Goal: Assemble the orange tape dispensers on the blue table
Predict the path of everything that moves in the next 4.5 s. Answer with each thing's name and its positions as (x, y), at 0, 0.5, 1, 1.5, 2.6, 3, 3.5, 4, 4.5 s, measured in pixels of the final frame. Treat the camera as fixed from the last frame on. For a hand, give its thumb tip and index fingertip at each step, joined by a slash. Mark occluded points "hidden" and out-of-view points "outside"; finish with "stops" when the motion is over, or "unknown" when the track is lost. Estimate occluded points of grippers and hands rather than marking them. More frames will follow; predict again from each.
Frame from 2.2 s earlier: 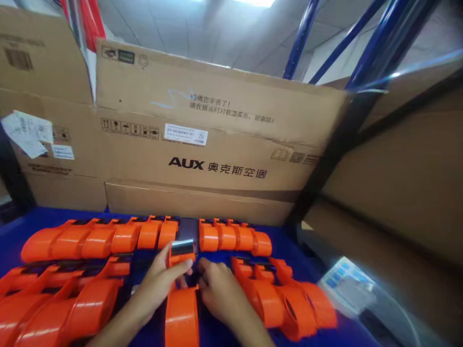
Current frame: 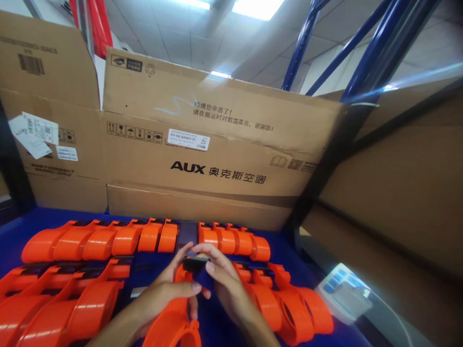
orange tape dispenser: (176, 318) (181, 314) (170, 298) (171, 310) (184, 293) (194, 283) (199, 287) (199, 284) (183, 253)
small blue plastic cap: (203, 274) (194, 259) (171, 239) (175, 247) (174, 244) hidden hidden hidden hidden
left hand: (201, 279)/(193, 243) (200, 263)/(202, 249) (174, 235)/(186, 236) (177, 245)/(189, 243) (177, 246)/(181, 237) (180, 247)/(176, 234) (185, 250)/(183, 238) (182, 252)/(180, 234) (185, 258)/(177, 233)
right hand: (208, 257)/(196, 249) (198, 256)/(203, 252) (197, 267)/(198, 278) (194, 281)/(197, 286) (199, 257)/(190, 238) (202, 255)/(201, 235) (201, 258)/(199, 243) (200, 261)/(199, 241) (188, 279)/(199, 243)

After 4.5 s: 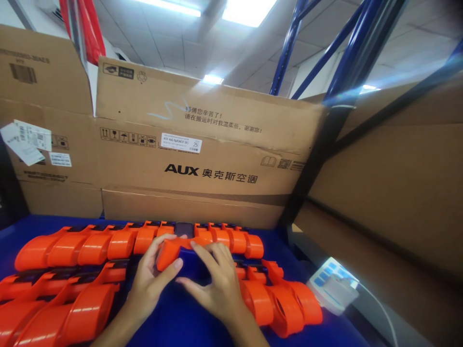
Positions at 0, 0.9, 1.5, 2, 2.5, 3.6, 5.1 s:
orange tape dispenser: (177, 253) (176, 252) (183, 285) (179, 257) (264, 218) (269, 248) (268, 249)
small blue plastic cap: (190, 258) (189, 258) (182, 247) hidden hidden hidden hidden
left hand: (179, 257)/(171, 233) (177, 257)/(169, 234) (168, 244)/(172, 240) (160, 237)/(168, 244) (181, 248)/(186, 259) (204, 284)/(197, 294) (199, 276)/(195, 288)
right hand: (182, 278)/(192, 242) (180, 281)/(194, 239) (207, 259)/(193, 244) (188, 285)/(199, 248) (279, 219)/(290, 209) (266, 238)/(268, 230) (300, 290)/(297, 281)

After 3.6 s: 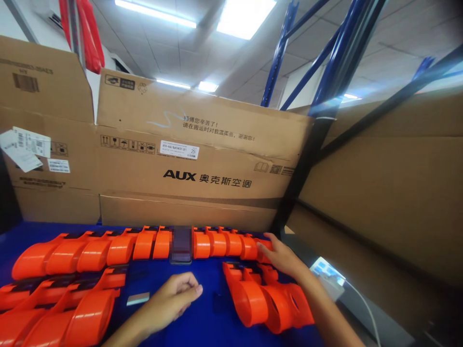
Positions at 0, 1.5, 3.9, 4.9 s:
orange tape dispenser: (297, 300) (293, 295) hidden (173, 297)
silver metal blade: (138, 299) (138, 299) (198, 248) (199, 247)
right hand: (261, 240)/(263, 233) (292, 288)/(289, 280) (204, 249)/(203, 252) (205, 248)/(201, 251)

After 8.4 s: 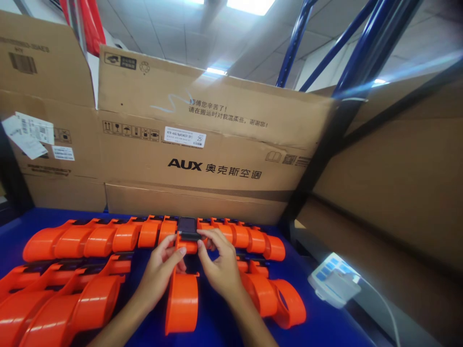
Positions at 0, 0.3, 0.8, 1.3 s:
orange tape dispenser: (182, 291) (183, 291) (173, 285) (171, 284)
silver metal blade: (187, 235) (187, 233) (181, 231) (178, 229)
black plastic strip: (191, 237) (189, 238) (181, 235) (178, 234)
left hand: (186, 245)/(184, 236) (187, 246)/(184, 235) (178, 243)/(176, 248) (176, 243)/(174, 245)
right hand: (201, 239)/(197, 230) (198, 243)/(193, 233) (216, 259)/(213, 267) (200, 268)/(193, 273)

